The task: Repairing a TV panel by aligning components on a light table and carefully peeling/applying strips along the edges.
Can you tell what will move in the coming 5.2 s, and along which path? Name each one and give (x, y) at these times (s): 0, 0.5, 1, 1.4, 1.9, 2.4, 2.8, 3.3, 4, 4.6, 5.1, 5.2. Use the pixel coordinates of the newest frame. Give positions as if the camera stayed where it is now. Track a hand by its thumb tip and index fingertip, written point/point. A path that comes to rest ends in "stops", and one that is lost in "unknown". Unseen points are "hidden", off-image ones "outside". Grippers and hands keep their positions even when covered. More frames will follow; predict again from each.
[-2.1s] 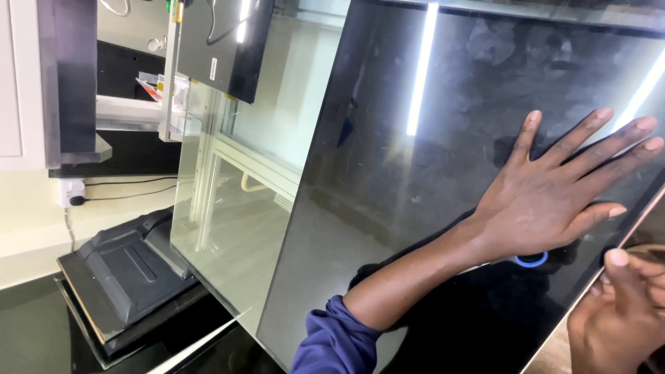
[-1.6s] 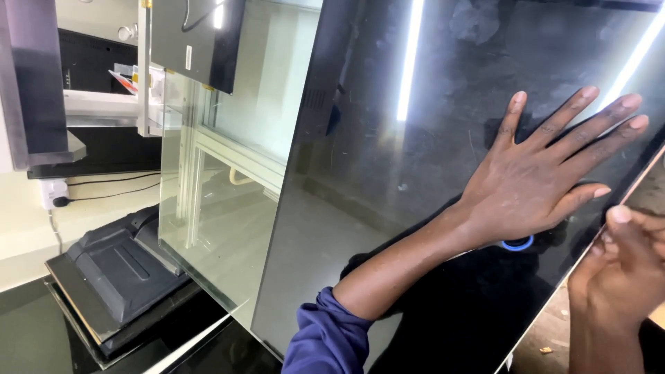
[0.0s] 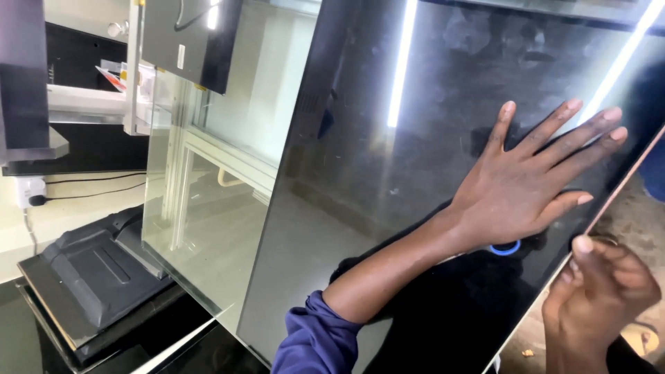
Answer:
right hand: (579, 236)/(582, 247) (573, 241)/(570, 243) (572, 236)/(571, 246) (588, 215)/(590, 221) (588, 214)/(586, 223) (577, 235)/(572, 244) (577, 254)/(575, 245) (562, 242)/(567, 235) (578, 229)/(581, 240) (583, 222)/(580, 229) (597, 201)/(595, 213) (592, 213)/(588, 224)

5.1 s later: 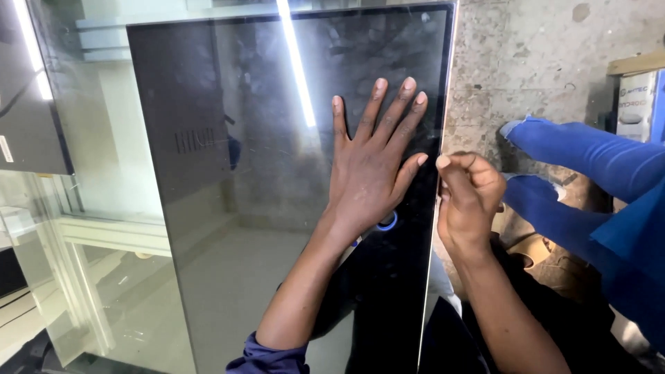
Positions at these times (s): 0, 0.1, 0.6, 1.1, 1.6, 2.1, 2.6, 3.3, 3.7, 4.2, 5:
small pale blade-like scraper: hidden hidden hidden hidden hidden hidden hidden hidden hidden (442, 186) (443, 169)
right hand: (441, 158)/(444, 169) (440, 171)/(441, 180) (440, 181)/(442, 190) (444, 160)/(444, 168) (438, 190)/(439, 199) (442, 157)/(443, 167) (439, 184)/(438, 196) (442, 155)/(443, 164) (442, 156)/(442, 168) (447, 184)/(445, 190) (444, 175)/(451, 169)

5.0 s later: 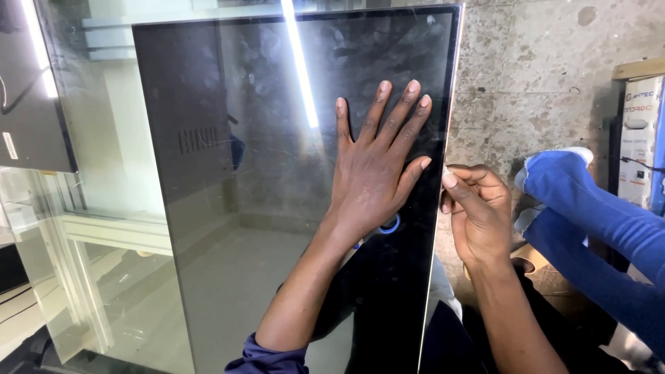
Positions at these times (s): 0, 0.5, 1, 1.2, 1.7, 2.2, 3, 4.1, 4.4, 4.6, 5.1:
small pale blade-like scraper: (446, 172) (445, 180) (443, 178) (440, 181) hidden hidden hidden hidden hidden hidden (437, 270)
right hand: (447, 178)/(453, 173) (449, 183)/(451, 183) (444, 183)/(447, 174) (441, 181)/(439, 189) (438, 183)/(438, 194) (440, 178)/(443, 189) (441, 177)/(442, 189) (442, 164)/(440, 181) (440, 193)/(441, 207) (444, 147)/(443, 157) (448, 257)/(447, 266)

